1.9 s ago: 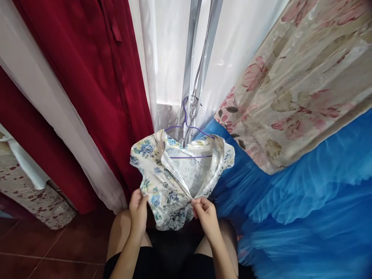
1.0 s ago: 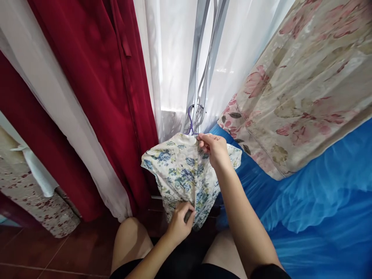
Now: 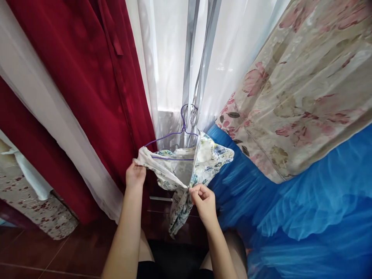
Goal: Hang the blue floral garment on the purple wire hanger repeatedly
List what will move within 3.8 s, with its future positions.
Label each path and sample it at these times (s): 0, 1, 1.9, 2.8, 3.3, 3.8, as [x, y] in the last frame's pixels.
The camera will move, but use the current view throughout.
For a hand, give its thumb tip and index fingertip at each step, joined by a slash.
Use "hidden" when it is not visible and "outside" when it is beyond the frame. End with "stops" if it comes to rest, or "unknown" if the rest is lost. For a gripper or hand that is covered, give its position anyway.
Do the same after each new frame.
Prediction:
blue floral garment: [186, 177] [216, 235] [176, 184] [185, 188] [131, 247] [189, 199]
purple wire hanger: [183, 142] [183, 142] [179, 137] [151, 124] [150, 188] [196, 134]
right hand: [192, 187]/[194, 197] [233, 226]/[233, 217] [209, 150]/[207, 150] [215, 147]/[211, 155] [215, 177]/[214, 188] [252, 151]/[245, 157]

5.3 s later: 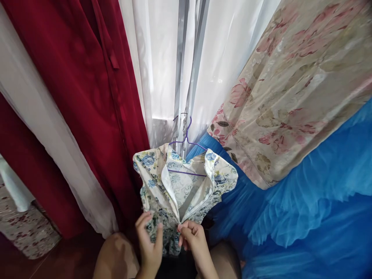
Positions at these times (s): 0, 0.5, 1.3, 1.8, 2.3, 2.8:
blue floral garment: [180, 194] [178, 190] [174, 195] [184, 195] [186, 242] [185, 235]
left hand: [162, 224]/[151, 217] [179, 230]/[177, 238] [170, 146]/[172, 148] unknown
right hand: [177, 222]/[178, 234] [186, 175]/[183, 180] [183, 171]/[185, 178] [198, 195]/[194, 198] [192, 220]/[182, 218] [199, 222]/[203, 223]

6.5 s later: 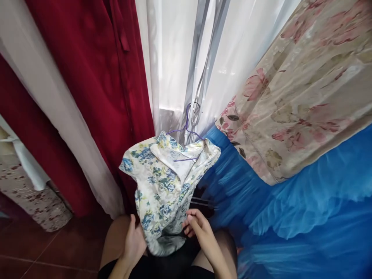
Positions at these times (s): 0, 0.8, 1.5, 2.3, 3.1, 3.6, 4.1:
blue floral garment: [166, 190] [177, 179] [175, 176] [179, 175] [209, 231] [185, 189] [175, 171]
right hand: [188, 213]/[186, 213] [176, 210]/[178, 222] [183, 155]/[181, 160] [182, 185]/[184, 193] [221, 221]/[224, 221] [204, 146]/[202, 148] [205, 147]/[202, 146]

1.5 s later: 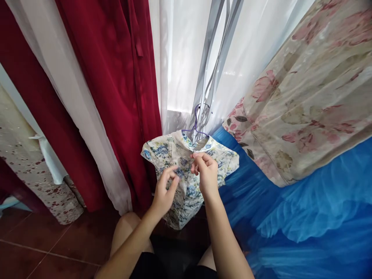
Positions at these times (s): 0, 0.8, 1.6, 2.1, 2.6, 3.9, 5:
blue floral garment: [186, 174] [188, 175] [219, 230] [195, 187] [184, 170] [197, 184] [201, 188]
purple wire hanger: [196, 132] [196, 132] [196, 132] [196, 132] [196, 132] [178, 121] [226, 134]
left hand: [177, 178]/[177, 168] [150, 156]/[150, 158] [205, 226]/[199, 224] [168, 183]/[166, 184] [153, 129]/[154, 128] [166, 122]/[157, 133] [159, 164]/[175, 163]
right hand: [194, 154]/[192, 160] [191, 184]/[193, 192] [232, 219]/[234, 220] [213, 146]/[211, 148] [214, 148]/[211, 147] [244, 162]/[230, 169] [269, 163]/[262, 165]

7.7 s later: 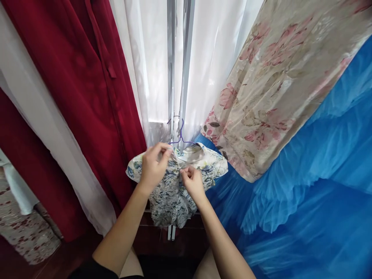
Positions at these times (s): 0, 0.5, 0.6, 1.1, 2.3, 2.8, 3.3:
blue floral garment: [173, 186] [186, 189] [189, 196] [207, 185] [215, 238] [193, 245] [190, 234]
left hand: [168, 151]/[170, 151] [152, 184]/[149, 185] [157, 185]/[156, 186] [201, 208]/[196, 187] [181, 259]/[179, 262] unknown
right hand: [181, 171]/[182, 177] [198, 192]/[195, 197] [208, 199]/[204, 203] [186, 213]/[185, 207] unknown

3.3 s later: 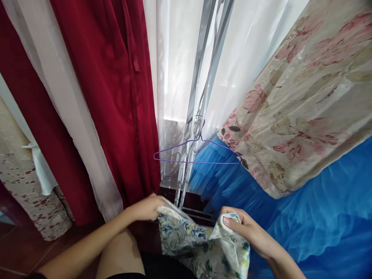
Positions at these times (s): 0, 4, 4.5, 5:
blue floral garment: [203, 244] [171, 203] [174, 198] [180, 202]
right hand: [224, 220]/[229, 229] [189, 219]/[188, 229] [189, 218]/[191, 220] [192, 217]/[196, 232]

